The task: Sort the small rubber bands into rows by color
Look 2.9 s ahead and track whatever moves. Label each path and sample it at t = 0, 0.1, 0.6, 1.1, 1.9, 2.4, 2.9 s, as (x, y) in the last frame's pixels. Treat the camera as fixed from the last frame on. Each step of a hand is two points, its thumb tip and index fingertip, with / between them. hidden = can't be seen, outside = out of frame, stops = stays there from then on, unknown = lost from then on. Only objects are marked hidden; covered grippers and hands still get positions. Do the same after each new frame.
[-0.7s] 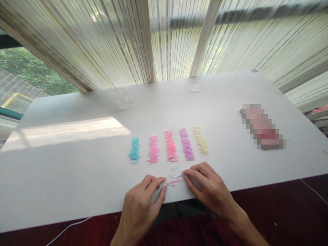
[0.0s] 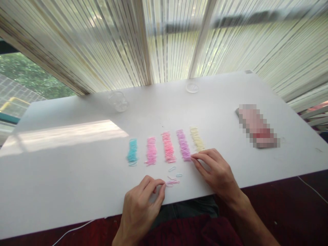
small pink band: (189, 158) (188, 156) (170, 159) (152, 162) hidden hidden hidden
small purple band: (168, 183) (167, 182) (165, 176) (142, 169) (160, 166) (185, 160) (188, 158)
left hand: (162, 185)/(164, 187) (161, 183)/(163, 185) (160, 180)/(161, 180) (137, 175)/(138, 175) (154, 171)/(156, 170) (180, 162)/(182, 162) (183, 160)/(184, 158)
right hand: (194, 159)/(190, 158) (194, 157)/(190, 157) (177, 159)/(173, 160) (161, 161)/(157, 164) (195, 156)/(190, 156) (200, 159)/(194, 157) (203, 159)/(199, 158)

